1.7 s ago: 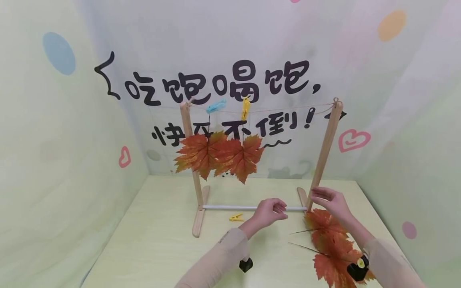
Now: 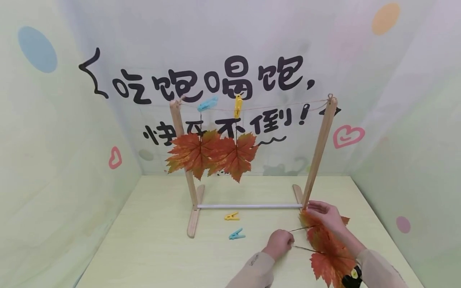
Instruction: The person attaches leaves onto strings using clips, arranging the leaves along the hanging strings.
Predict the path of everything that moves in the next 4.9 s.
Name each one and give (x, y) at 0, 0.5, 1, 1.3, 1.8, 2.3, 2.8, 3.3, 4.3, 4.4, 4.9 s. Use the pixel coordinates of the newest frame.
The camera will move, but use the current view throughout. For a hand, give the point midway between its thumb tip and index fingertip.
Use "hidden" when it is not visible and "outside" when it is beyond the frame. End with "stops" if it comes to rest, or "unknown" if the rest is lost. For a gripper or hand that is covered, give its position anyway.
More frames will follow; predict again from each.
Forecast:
red-orange maple leaf: (333, 263) (332, 264) (331, 262) (329, 260) (323, 255) (310, 248) (276, 234) (260, 222) (232, 225) (232, 225) (224, 217)
left hand: (283, 243) (283, 242) (285, 236) (286, 230) (282, 218) (278, 207) (264, 191) (254, 186) (230, 183) (229, 182) (220, 178)
right hand: (299, 205) (301, 206) (301, 206) (301, 204) (300, 192) (296, 185) (289, 183) (281, 182) (255, 198) (253, 200) (242, 217)

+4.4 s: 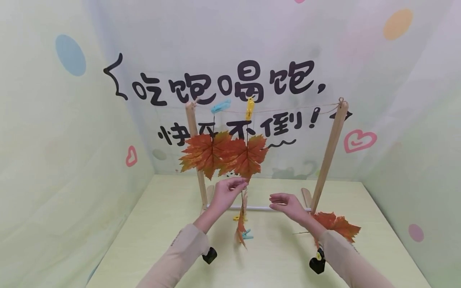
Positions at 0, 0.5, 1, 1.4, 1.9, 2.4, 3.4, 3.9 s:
red-orange maple leaf: (242, 220) (235, 212) (228, 204) (226, 204) (229, 213) (241, 209) (250, 210) (266, 203)
blue clothespin: (248, 235) (248, 235) (248, 235) (245, 235) (252, 234) (272, 218) (295, 180) (303, 159)
left hand: (239, 182) (230, 177) (223, 172) (222, 173) (228, 176) (236, 177) (249, 173) (265, 166)
right hand: (262, 200) (250, 218) (241, 230) (240, 234) (248, 232) (267, 217) (291, 180) (300, 158)

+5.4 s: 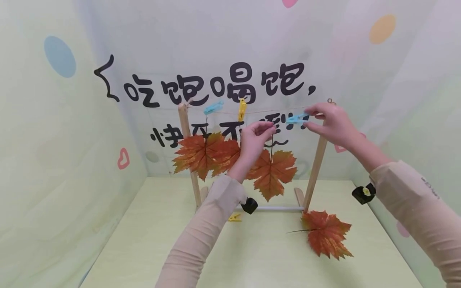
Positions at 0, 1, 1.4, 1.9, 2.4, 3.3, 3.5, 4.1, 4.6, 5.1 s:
red-orange maple leaf: (272, 170) (275, 159) (274, 161) (272, 159) (271, 156) (269, 151) (270, 153) (267, 155) stops
blue clothespin: (297, 120) (285, 105) (282, 104) (279, 105) (276, 106) stops
left hand: (267, 127) (264, 116) (263, 117) (262, 116) (261, 116) (261, 117) (261, 117) (258, 122) (260, 130) (268, 144)
right hand: (297, 120) (284, 104) (280, 103) (278, 102) (274, 103) (270, 104) (271, 103) (283, 106) (295, 118) (295, 142)

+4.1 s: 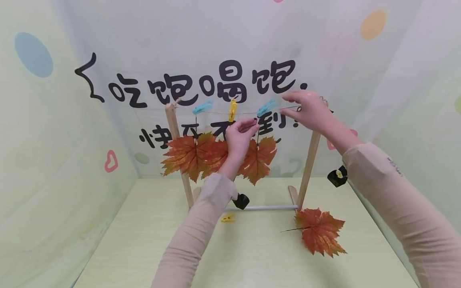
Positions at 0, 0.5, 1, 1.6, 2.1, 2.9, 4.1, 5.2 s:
red-orange maple leaf: (319, 230) (319, 230) (319, 230) (319, 230) (319, 230) (319, 230) (319, 232) (308, 229)
left hand: (249, 122) (251, 131) (259, 145) (272, 170) (274, 190) (273, 212) (278, 232) (270, 216)
right hand: (273, 105) (286, 118) (287, 142) (290, 166) (297, 181) (295, 194) (288, 205) (288, 198)

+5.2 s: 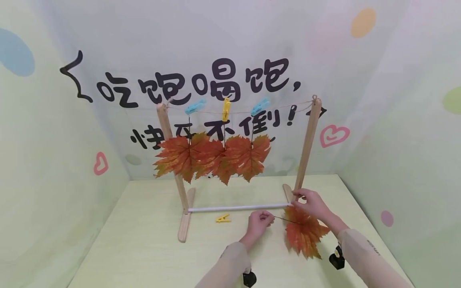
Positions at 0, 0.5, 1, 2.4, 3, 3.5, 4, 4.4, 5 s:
red-orange maple leaf: (303, 229) (292, 229) (278, 226) (238, 220) (198, 222) (189, 227) (187, 230) (187, 236) (188, 241)
left hand: (265, 216) (257, 206) (252, 198) (229, 190) (192, 193) (179, 198) (178, 203) (180, 205) (180, 207)
right hand: (283, 197) (280, 194) (278, 191) (260, 197) (238, 210) (226, 217) (221, 220) (219, 223) (227, 223)

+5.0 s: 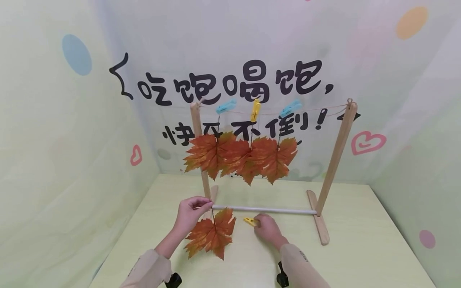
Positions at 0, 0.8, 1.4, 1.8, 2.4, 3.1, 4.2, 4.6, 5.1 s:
red-orange maple leaf: (212, 234) (226, 229) (243, 222) (248, 221) (265, 214) (293, 195) (300, 181) (311, 170) (314, 162)
yellow clothespin: (251, 222) (263, 220) (273, 208) (284, 199) (303, 179) (328, 160) (341, 126) (345, 118) (343, 111)
left hand: (205, 202) (222, 200) (236, 195) (243, 193) (259, 183) (285, 164) (300, 140) (306, 127) (307, 118)
right hand: (248, 223) (259, 220) (269, 208) (279, 199) (299, 181) (325, 161) (340, 128) (344, 119) (340, 113)

